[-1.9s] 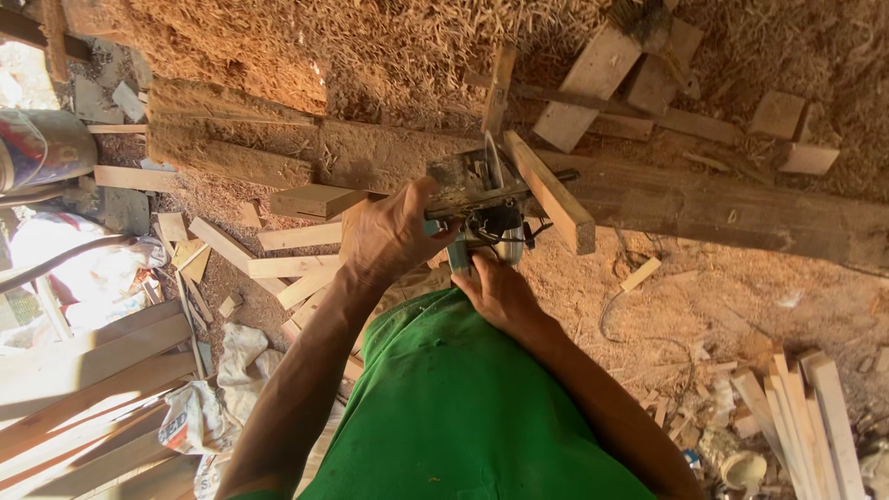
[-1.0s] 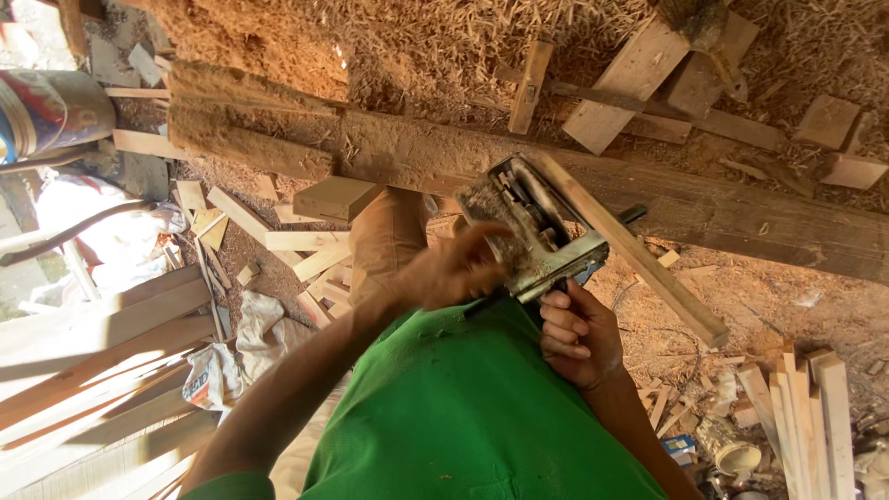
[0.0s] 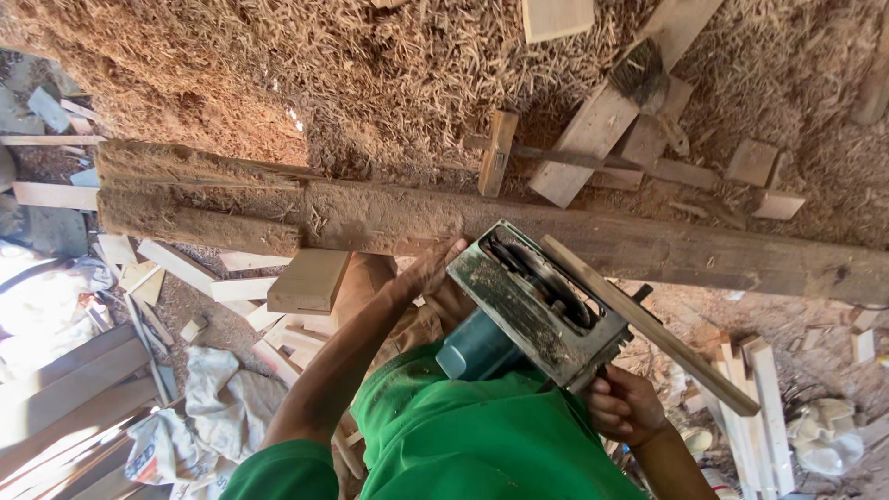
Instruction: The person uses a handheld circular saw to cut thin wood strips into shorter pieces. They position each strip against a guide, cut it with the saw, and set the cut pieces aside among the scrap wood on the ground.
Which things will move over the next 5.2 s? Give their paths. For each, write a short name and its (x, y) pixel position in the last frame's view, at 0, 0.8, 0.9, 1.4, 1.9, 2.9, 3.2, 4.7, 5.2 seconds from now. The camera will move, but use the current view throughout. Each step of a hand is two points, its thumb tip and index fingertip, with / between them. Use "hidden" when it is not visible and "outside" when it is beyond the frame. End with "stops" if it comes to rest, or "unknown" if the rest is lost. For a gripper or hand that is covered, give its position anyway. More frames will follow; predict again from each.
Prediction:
teal and silver circular saw with wooden guide: (528, 308) (511, 304) (510, 304) (516, 309) (517, 310) (499, 309) (481, 315) (479, 307) (479, 304)
left hand: (469, 239)/(478, 243) (463, 244)/(479, 233) (467, 238)/(471, 232) (504, 373)/(443, 281) (489, 371)/(440, 285) (443, 321)/(423, 244) (435, 334)/(415, 292) (422, 296)/(415, 281) (423, 297)/(415, 285)
right hand: (609, 363)/(608, 388) (589, 356)/(580, 381) (588, 357)/(576, 383) (575, 356)/(570, 383) (572, 370)/(573, 387) (564, 345)/(607, 292) (506, 333)/(548, 282) (520, 322)/(555, 269) (520, 318)/(555, 262)

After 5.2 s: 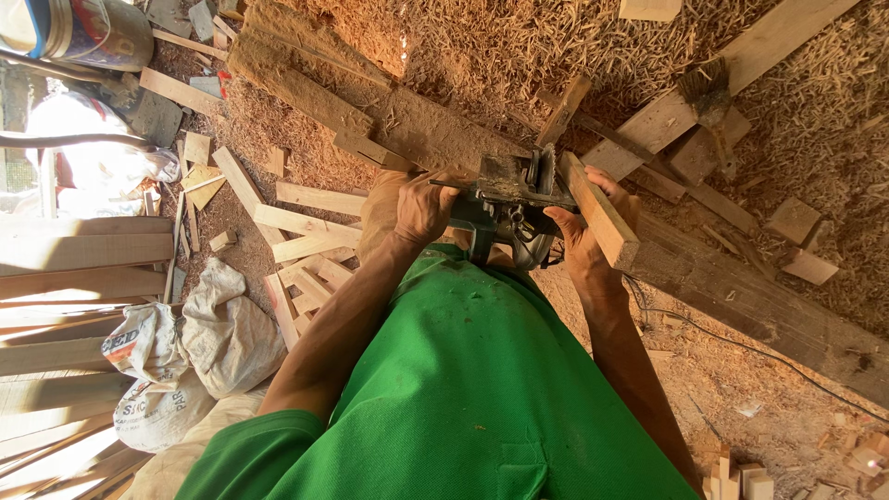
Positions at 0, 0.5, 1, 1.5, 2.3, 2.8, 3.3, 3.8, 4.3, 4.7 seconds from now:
teal and silver circular saw with wooden guide: (507, 206) (511, 204) (510, 207) (543, 224) (562, 230) (576, 228) (572, 236) (564, 202) (516, 153) (517, 162)
left hand: (461, 184)/(454, 189) (464, 197)/(465, 185) (463, 242)/(476, 176) (491, 258)/(505, 196) (510, 264)/(524, 199) (531, 236)/(532, 210) (531, 248)/(540, 218) (519, 237)/(515, 174) (481, 194)/(475, 198) (444, 186)/(455, 202)
right hand: (542, 213)/(589, 174) (545, 209)/(593, 174) (559, 248)/(569, 249) (583, 258)/(583, 279) (605, 281)/(618, 288) (638, 271)/(635, 293) (648, 282)/(624, 308) (506, 277)/(533, 247) (545, 186)/(530, 162) (471, 196)/(486, 180)

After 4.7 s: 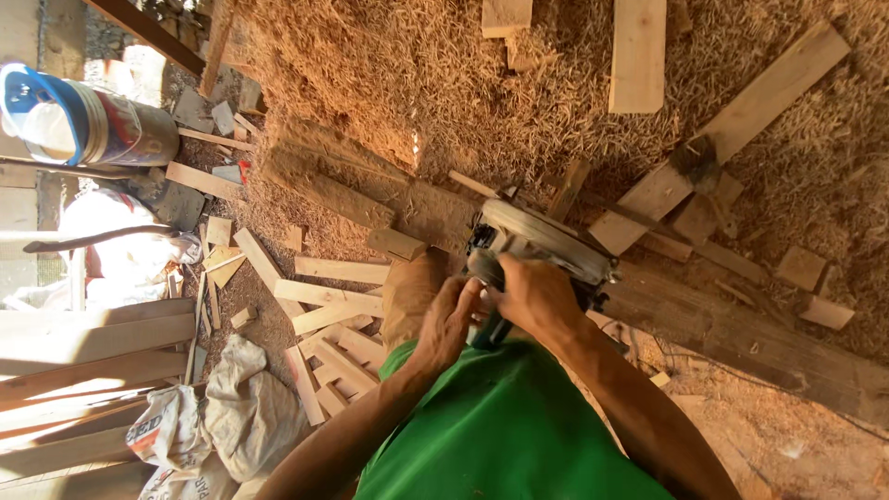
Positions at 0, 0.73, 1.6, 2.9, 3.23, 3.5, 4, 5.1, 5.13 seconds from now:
teal and silver circular saw with wooden guide: (535, 257) (513, 261) (509, 257) (518, 268) (472, 308) (450, 320) (448, 312) (418, 314) (417, 314)
left hand: (469, 284)/(479, 292) (468, 260)/(491, 271) (456, 257)/(483, 267) (429, 296)/(441, 299) (405, 287)/(385, 274) (391, 287)/(384, 289) (379, 287)/(378, 289) (348, 290)/(351, 296) (348, 291)/(351, 297)
right hand: (495, 292)/(507, 274) (577, 303)/(595, 286) (563, 290)/(575, 290) (506, 308)/(515, 290) (478, 380)/(476, 344) (449, 389)/(444, 349) (435, 379)/(430, 345) (411, 399)/(402, 353) (411, 400)/(402, 352)

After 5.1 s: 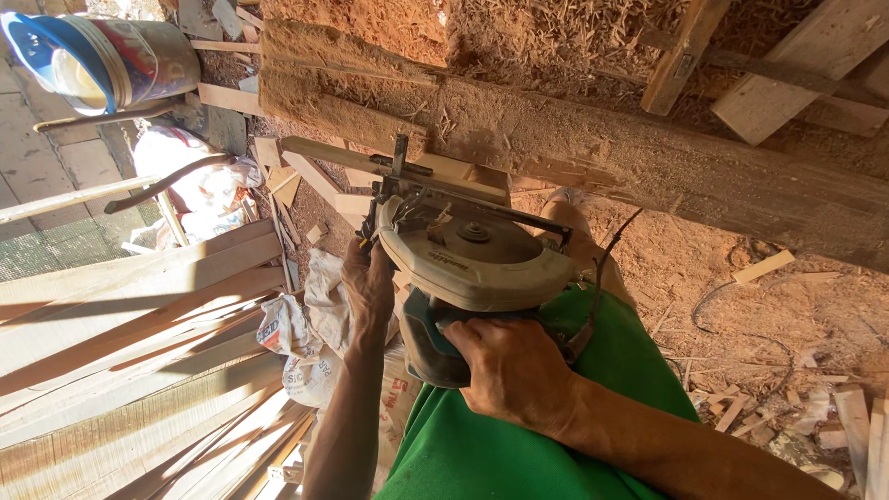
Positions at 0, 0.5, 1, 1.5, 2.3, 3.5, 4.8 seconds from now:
teal and silver circular saw with wooden guide: (465, 264) (463, 268) (459, 269) (452, 274) (453, 278) (456, 284) (449, 277)
left hand: (380, 239)/(387, 242) (378, 242)/(384, 245) (373, 246)/(379, 244) (365, 249)/(372, 252) (368, 251)/(374, 256) (374, 258)/(379, 260) (372, 250)/(375, 251)
right hand: (466, 384)/(447, 332) (466, 382)/(446, 331) (459, 382)/(441, 340) (454, 383)/(437, 346) (451, 387)/(436, 346) (456, 395)/(441, 352) (447, 383)/(434, 339)

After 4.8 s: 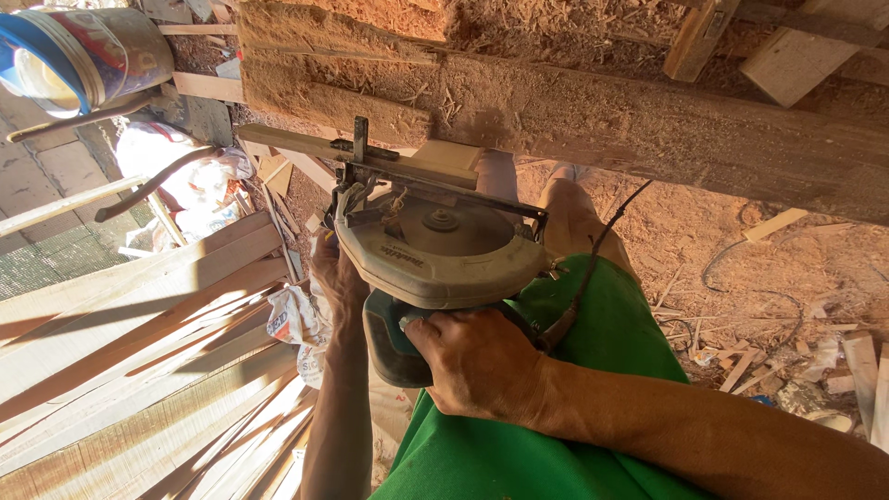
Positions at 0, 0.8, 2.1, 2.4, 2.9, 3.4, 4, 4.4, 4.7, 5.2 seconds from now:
teal and silver circular saw with wooden guide: (433, 256) (435, 253) (352, 249) (574, 275) (811, 251) (751, 237) (751, 232) (771, 245) (783, 252) (760, 247)
short flat wooden board: (447, 158) (447, 158) (447, 158) (470, 157) (515, 154) (515, 192) (499, 196) (515, 158) (515, 168) (513, 175)
left hand: (350, 230)/(353, 232) (351, 225)/(356, 227) (258, 261)/(265, 262) (387, 243)/(395, 205) (557, 217)/(494, 179) (555, 288)/(501, 251) (526, 275)/(513, 241) (530, 201)/(535, 194) (514, 179)/(522, 163) (500, 187)/(508, 164)
right hand: (434, 378)/(416, 330) (436, 373)/(417, 329) (404, 373)/(387, 335) (592, 381)/(578, 328) (787, 306)/(807, 277) (740, 299)/(756, 292) (730, 297)/(746, 270) (757, 304)/(775, 289) (757, 318)/(772, 291) (739, 327)/(750, 288)

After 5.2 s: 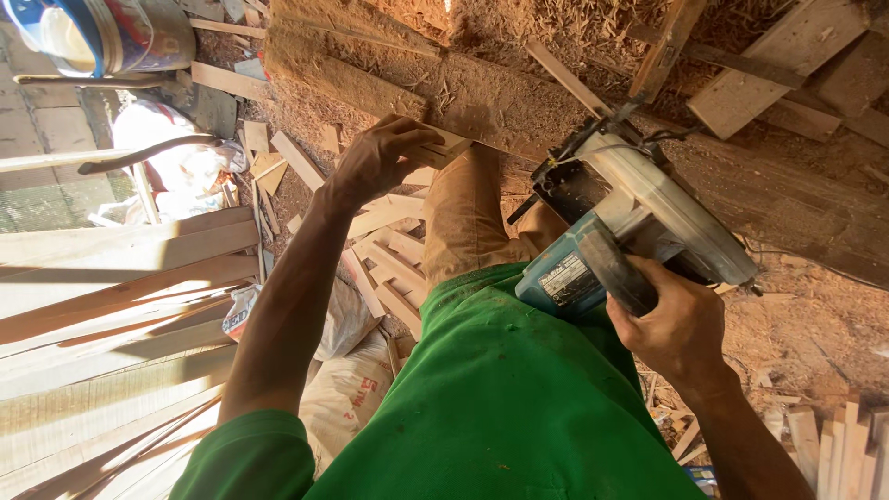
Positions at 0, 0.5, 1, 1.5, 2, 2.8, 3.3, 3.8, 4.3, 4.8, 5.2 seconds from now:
teal and silver circular saw with wooden guide: (628, 222) (516, 221) (502, 223) (487, 230) (468, 244) (531, 240) (616, 239) (614, 244) (610, 234) stops
left hand: (432, 164)/(440, 143) (417, 200)/(418, 197) (417, 204)/(412, 210) (400, 209)/(402, 216) (380, 222)/(381, 217) (438, 211)/(433, 202) (530, 223)/(512, 195) (531, 225)/(508, 208) (536, 199)/(508, 211) (506, 210)/(510, 216) (505, 203)/(504, 215)
right hand: (611, 293)/(620, 258) (507, 307)/(502, 259) (490, 320)/(482, 271) (478, 327)/(471, 285) (468, 322)/(464, 302) (516, 347)/(513, 289) (584, 333)/(597, 285) (582, 331)/(591, 280) (577, 320)/(583, 273) stops

